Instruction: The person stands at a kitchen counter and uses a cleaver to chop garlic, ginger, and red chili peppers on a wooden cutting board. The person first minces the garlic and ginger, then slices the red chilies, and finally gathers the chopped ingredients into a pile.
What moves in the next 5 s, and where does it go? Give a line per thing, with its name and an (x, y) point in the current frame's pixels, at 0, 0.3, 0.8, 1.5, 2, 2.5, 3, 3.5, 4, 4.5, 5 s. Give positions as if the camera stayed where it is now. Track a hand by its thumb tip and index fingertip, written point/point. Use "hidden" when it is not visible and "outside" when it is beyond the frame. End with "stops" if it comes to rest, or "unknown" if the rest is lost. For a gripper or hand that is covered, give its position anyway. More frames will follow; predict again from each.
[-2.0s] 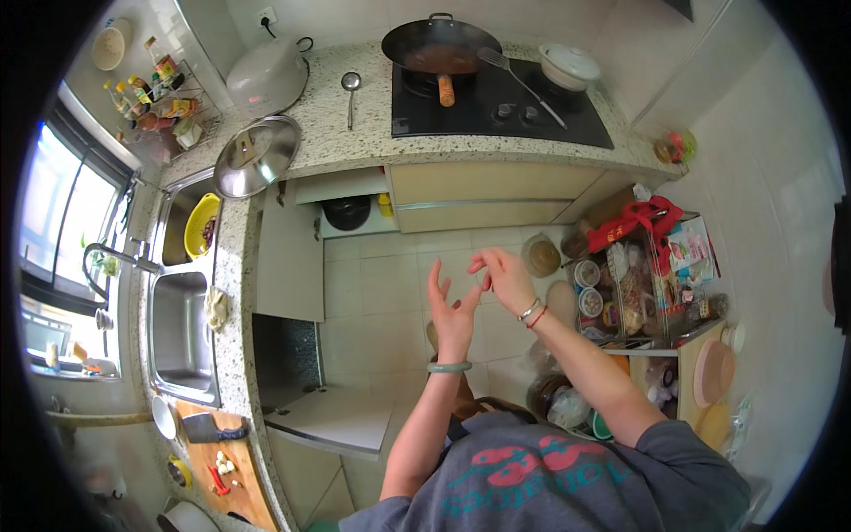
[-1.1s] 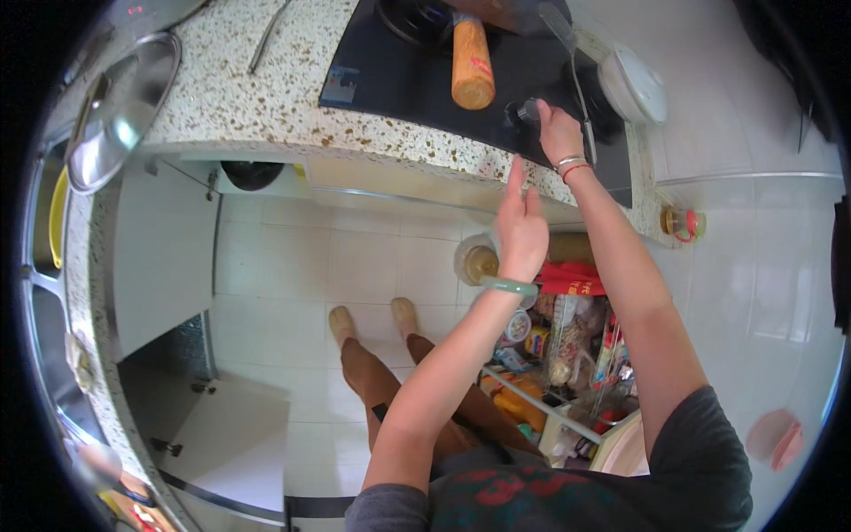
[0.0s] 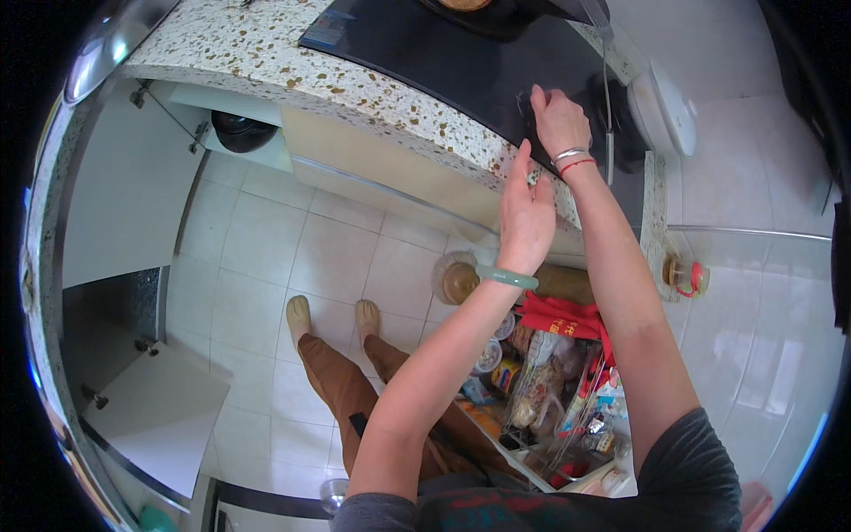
black stove knob: (560, 117) (573, 128) (612, 166) hidden hidden hidden hidden hidden hidden hidden hidden
left hand: (544, 178)/(521, 143) (534, 186)/(511, 150) (300, 378)/(287, 338) unknown
right hand: (534, 86)/(545, 99) (536, 87)/(561, 89) (320, 353)/(316, 353) unknown

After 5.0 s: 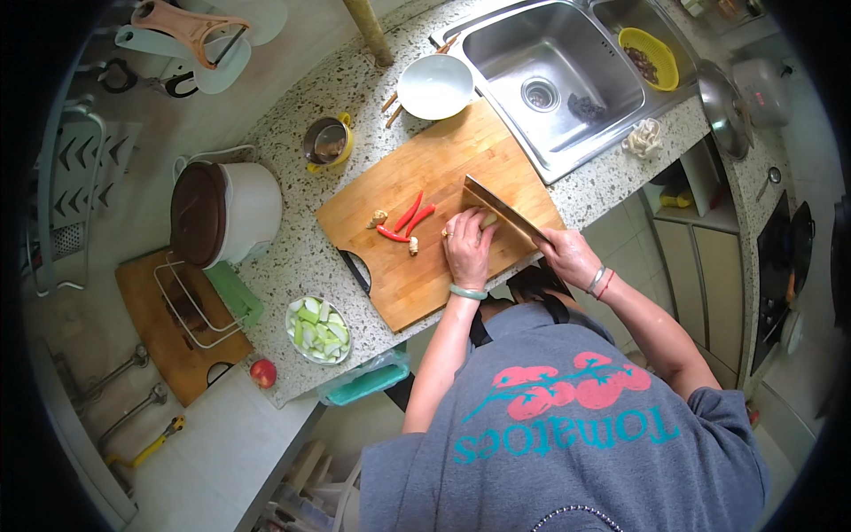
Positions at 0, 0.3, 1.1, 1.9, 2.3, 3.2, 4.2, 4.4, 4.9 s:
steel cleaver: (501, 209) (503, 210) (486, 208) (482, 206) (484, 207) (483, 203) (477, 200) (482, 199) (476, 193)
right hand: (536, 242)/(541, 245) (539, 246)/(543, 247) (534, 242)/(535, 237) (526, 237)/(526, 234) (530, 240)/(533, 238) (522, 235)/(527, 236) (515, 232)/(521, 232) (516, 232)/(521, 233) (508, 227)/(512, 228)

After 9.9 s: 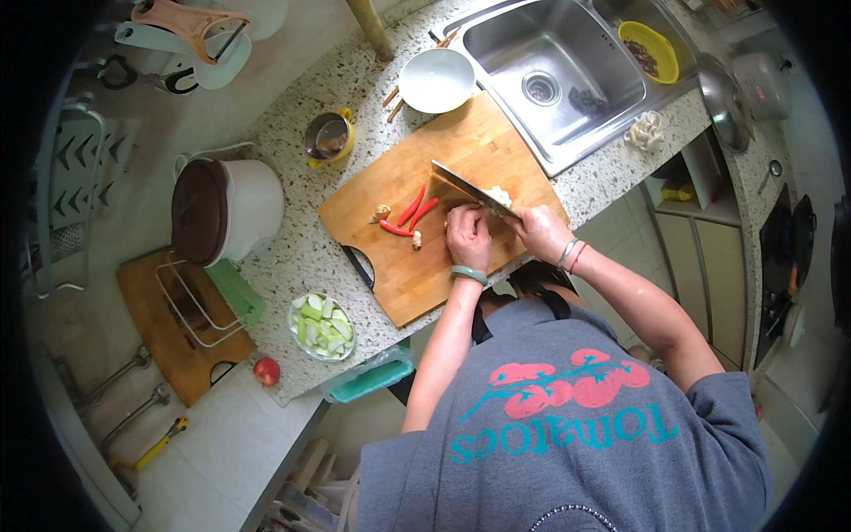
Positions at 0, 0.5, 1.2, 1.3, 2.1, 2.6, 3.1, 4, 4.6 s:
left hand: (485, 212)/(482, 213) (488, 212)/(484, 214) (487, 211)/(483, 214) (487, 211)/(483, 215) (484, 212)/(480, 213) (487, 218)/(482, 219) (485, 239)/(469, 219) (491, 213)/(484, 212) (490, 211)/(483, 213)
right hand: (507, 217)/(514, 220) (517, 220)/(525, 222) (518, 225)/(525, 229) (516, 224)/(523, 227) (502, 214)/(506, 217) (508, 223)/(512, 225) (510, 228)/(511, 227) (528, 229)/(533, 232) (524, 227)/(530, 229)

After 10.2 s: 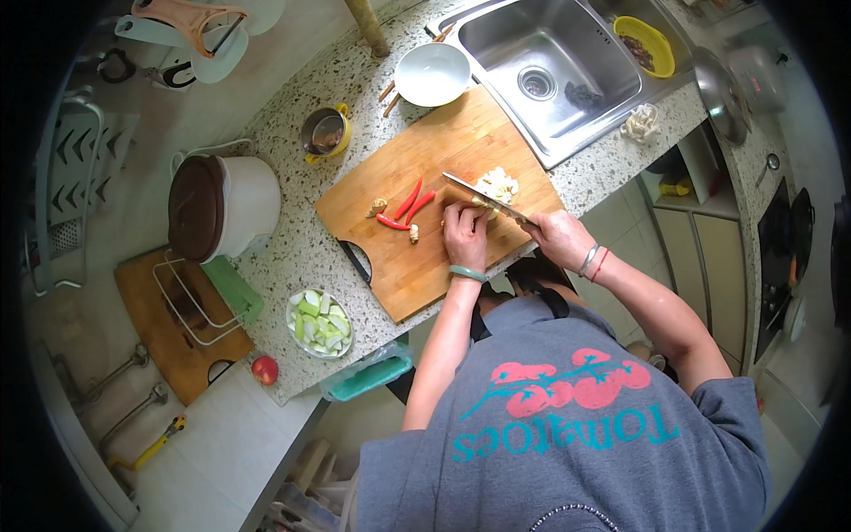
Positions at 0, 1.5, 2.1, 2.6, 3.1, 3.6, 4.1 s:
steel cleaver: (483, 196) (475, 195) (469, 190) (465, 186) (469, 188) (469, 185) (469, 180)
right hand: (525, 226)/(534, 230) (513, 224)/(519, 227) (502, 219)/(510, 221) (500, 218)/(508, 220) (499, 218)/(507, 221) (498, 218)/(503, 219) (497, 216)/(500, 217)

